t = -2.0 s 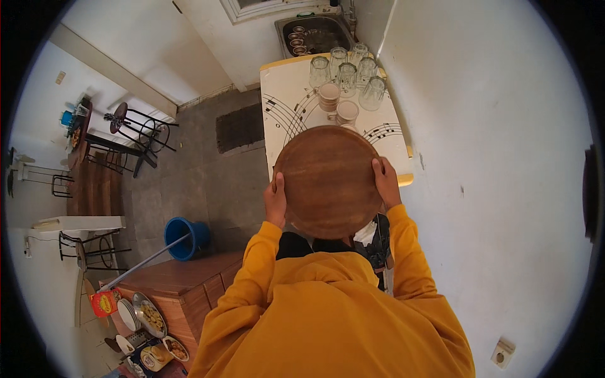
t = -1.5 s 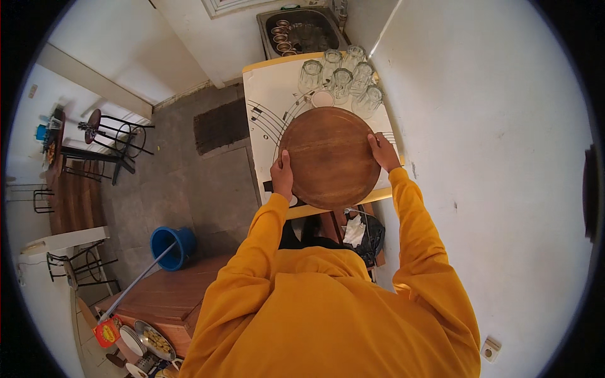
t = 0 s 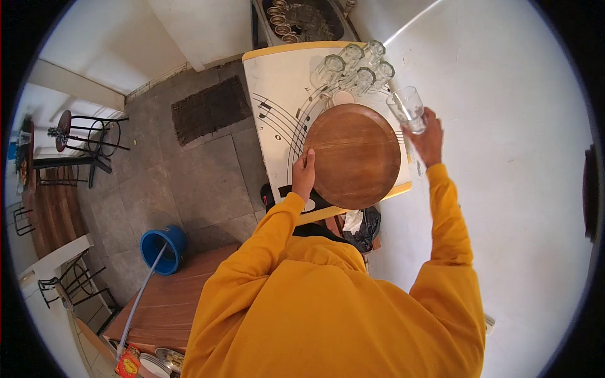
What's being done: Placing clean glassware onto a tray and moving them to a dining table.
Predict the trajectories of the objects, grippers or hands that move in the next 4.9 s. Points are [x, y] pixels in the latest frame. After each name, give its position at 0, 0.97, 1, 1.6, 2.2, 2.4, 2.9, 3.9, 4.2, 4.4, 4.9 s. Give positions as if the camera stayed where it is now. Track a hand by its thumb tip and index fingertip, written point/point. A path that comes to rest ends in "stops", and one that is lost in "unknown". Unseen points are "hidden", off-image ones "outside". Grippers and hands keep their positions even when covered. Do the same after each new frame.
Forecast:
clear glass mug: [407, 109] [359, 155] [359, 154] [358, 156] [358, 156] [360, 157] [359, 155] [345, 150] [340, 149] stops
clear glass mug: [359, 82] [359, 82] [359, 82] [359, 82] [359, 82] [364, 71] [368, 70] [415, 136] [396, 145] [391, 150] [388, 151]
right hand: [403, 127]/[422, 109] [340, 169]/[364, 143] [340, 169]/[364, 143] [366, 168]/[383, 141] [357, 86]/[349, 76] [351, 83]/[352, 77] [367, 88]/[367, 85] [399, 143]/[412, 129] [372, 158]/[390, 133] [368, 161]/[386, 136] [367, 164]/[384, 137]

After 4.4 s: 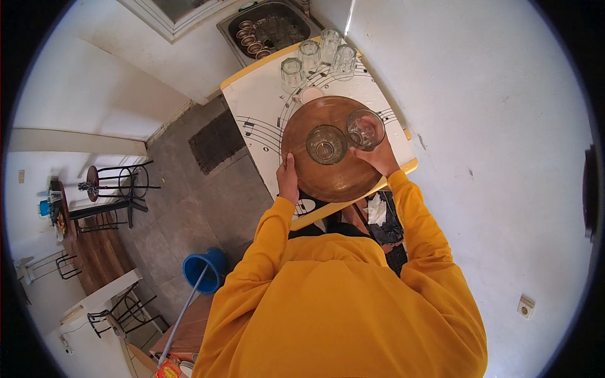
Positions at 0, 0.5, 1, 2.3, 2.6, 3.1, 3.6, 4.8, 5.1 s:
round wooden tray: [333, 148] [333, 149] [334, 149] [379, 212] [405, 252] [431, 300] [431, 318] outside outside
clear glass mug: [326, 145] [325, 146] [324, 146] [374, 211] [395, 247] [428, 294] [433, 313] outside outside
clear glass mug: [365, 130] [367, 132] [365, 131] [428, 237] [450, 293] [460, 340] [451, 354] outside outside
left hand: [288, 154]/[297, 153] [289, 152]/[296, 152] [291, 150]/[294, 149] [343, 180]/[345, 178] [379, 222]/[377, 217] [427, 273]/[422, 266] [444, 295]/[437, 287] [451, 372]/[449, 367] outside/[448, 377]
right hand: [352, 149]/[364, 118] [352, 152]/[363, 120] [382, 134]/[386, 122] [423, 232]/[424, 229] [435, 273]/[439, 268] [444, 322]/[446, 318] [431, 342]/[434, 339] outside outside

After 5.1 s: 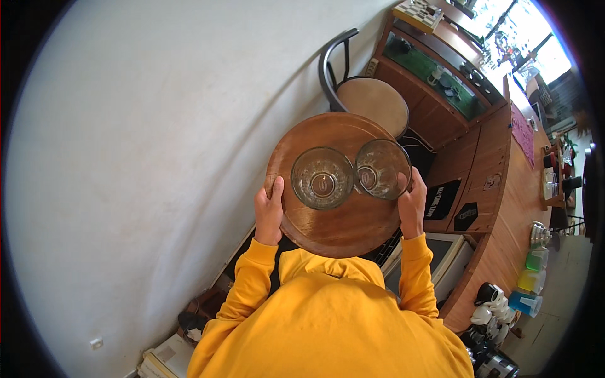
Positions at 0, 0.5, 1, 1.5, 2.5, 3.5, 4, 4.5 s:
round wooden tray: [337, 184] [406, 121] [430, 94] [430, 90] [448, 74] [458, 73] [461, 70] [465, 66]
clear glass mug: [322, 179] [388, 119] [419, 90] [415, 88] [438, 67] [447, 66] [451, 63] [456, 62]
clear glass mug: [382, 169] [422, 116] [442, 90] [445, 80] [504, 67] [491, 68] [489, 71] [491, 73]
left hand: [279, 178]/[284, 177] [360, 118]/[357, 121] [391, 90]/[388, 95] [400, 82]/[398, 85] [426, 62]/[423, 69] [446, 58]/[438, 62] [449, 56]/[444, 60] [451, 55]/[446, 59]
right hand: [401, 176]/[399, 168] [445, 111]/[443, 106] [463, 92]/[462, 76] [456, 85]/[454, 60] [498, 65]/[505, 60] [498, 71]/[498, 62] [497, 71]/[495, 65] [495, 71]/[493, 64]

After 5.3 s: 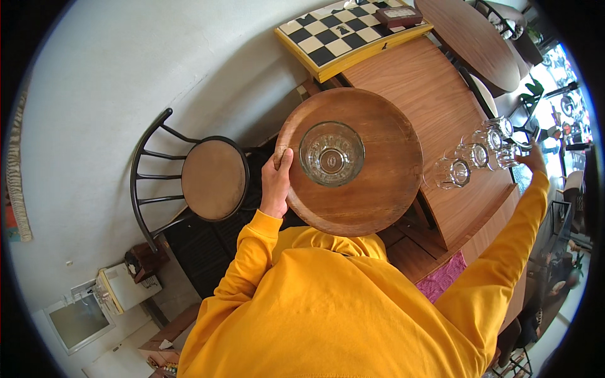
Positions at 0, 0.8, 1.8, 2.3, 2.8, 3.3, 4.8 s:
round wooden tray: [349, 162] [338, 163] [337, 149] [332, 148] [325, 148] [296, 151] [167, 229]
clear glass mug: [332, 154] [329, 162] [493, 181] [484, 167] [493, 165] [498, 168] hidden
left hand: [288, 149]/[294, 151] [277, 154]/[285, 153] [277, 136]/[278, 136] [269, 139]/[271, 137] [260, 140]/[268, 143] [234, 149]/[244, 151] [145, 257]/[156, 248]
right hand: [516, 155]/[530, 133] [327, 187]/[333, 141] [493, 194]/[506, 181] [488, 180]/[498, 160] [493, 175]/[501, 153] [510, 140]/[512, 128] [165, 179]/[172, 178]

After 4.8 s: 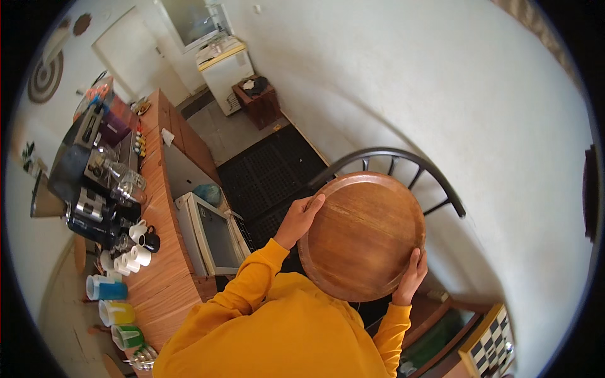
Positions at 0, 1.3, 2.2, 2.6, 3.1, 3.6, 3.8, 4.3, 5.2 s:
round wooden tray: [361, 236] [224, 113] [207, 77] [202, 69] [208, 56] [215, 51] stops
left hand: [323, 195]/[328, 202] [194, 116]/[202, 123] [188, 82]/[193, 88] [186, 73]/[190, 78] [194, 58]/[197, 63] [204, 56]/[208, 58] stops
right hand: [420, 247]/[414, 241] [248, 96]/[251, 99] [226, 65]/[228, 62] [219, 60]/[221, 58] [198, 28]/[197, 27] [178, 26]/[182, 24] [180, 27]/[182, 24] [185, 25]/[187, 21] [185, 23]/[190, 22]

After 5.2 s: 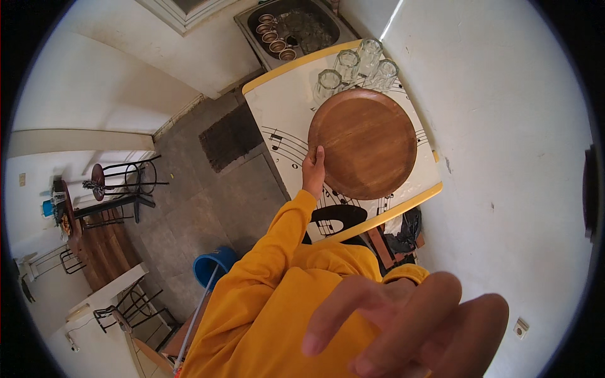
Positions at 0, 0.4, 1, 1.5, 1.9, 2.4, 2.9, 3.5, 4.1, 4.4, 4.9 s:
clear glass mug: [384, 75] [384, 75] [384, 75] [385, 69] [395, 71] [418, 74] [412, 110] [366, 133] [369, 139] [371, 139] [374, 140]
right hand: [361, 352]/[426, 301] [346, 318]/[425, 314] [398, 129]/[405, 125] [381, 77]/[376, 68] [382, 75]/[385, 72] [424, 90]/[431, 71] [399, 123]/[417, 109] [351, 152]/[373, 127] [360, 158]/[380, 127] [404, 127]/[415, 99] [371, 54]/[361, 43]

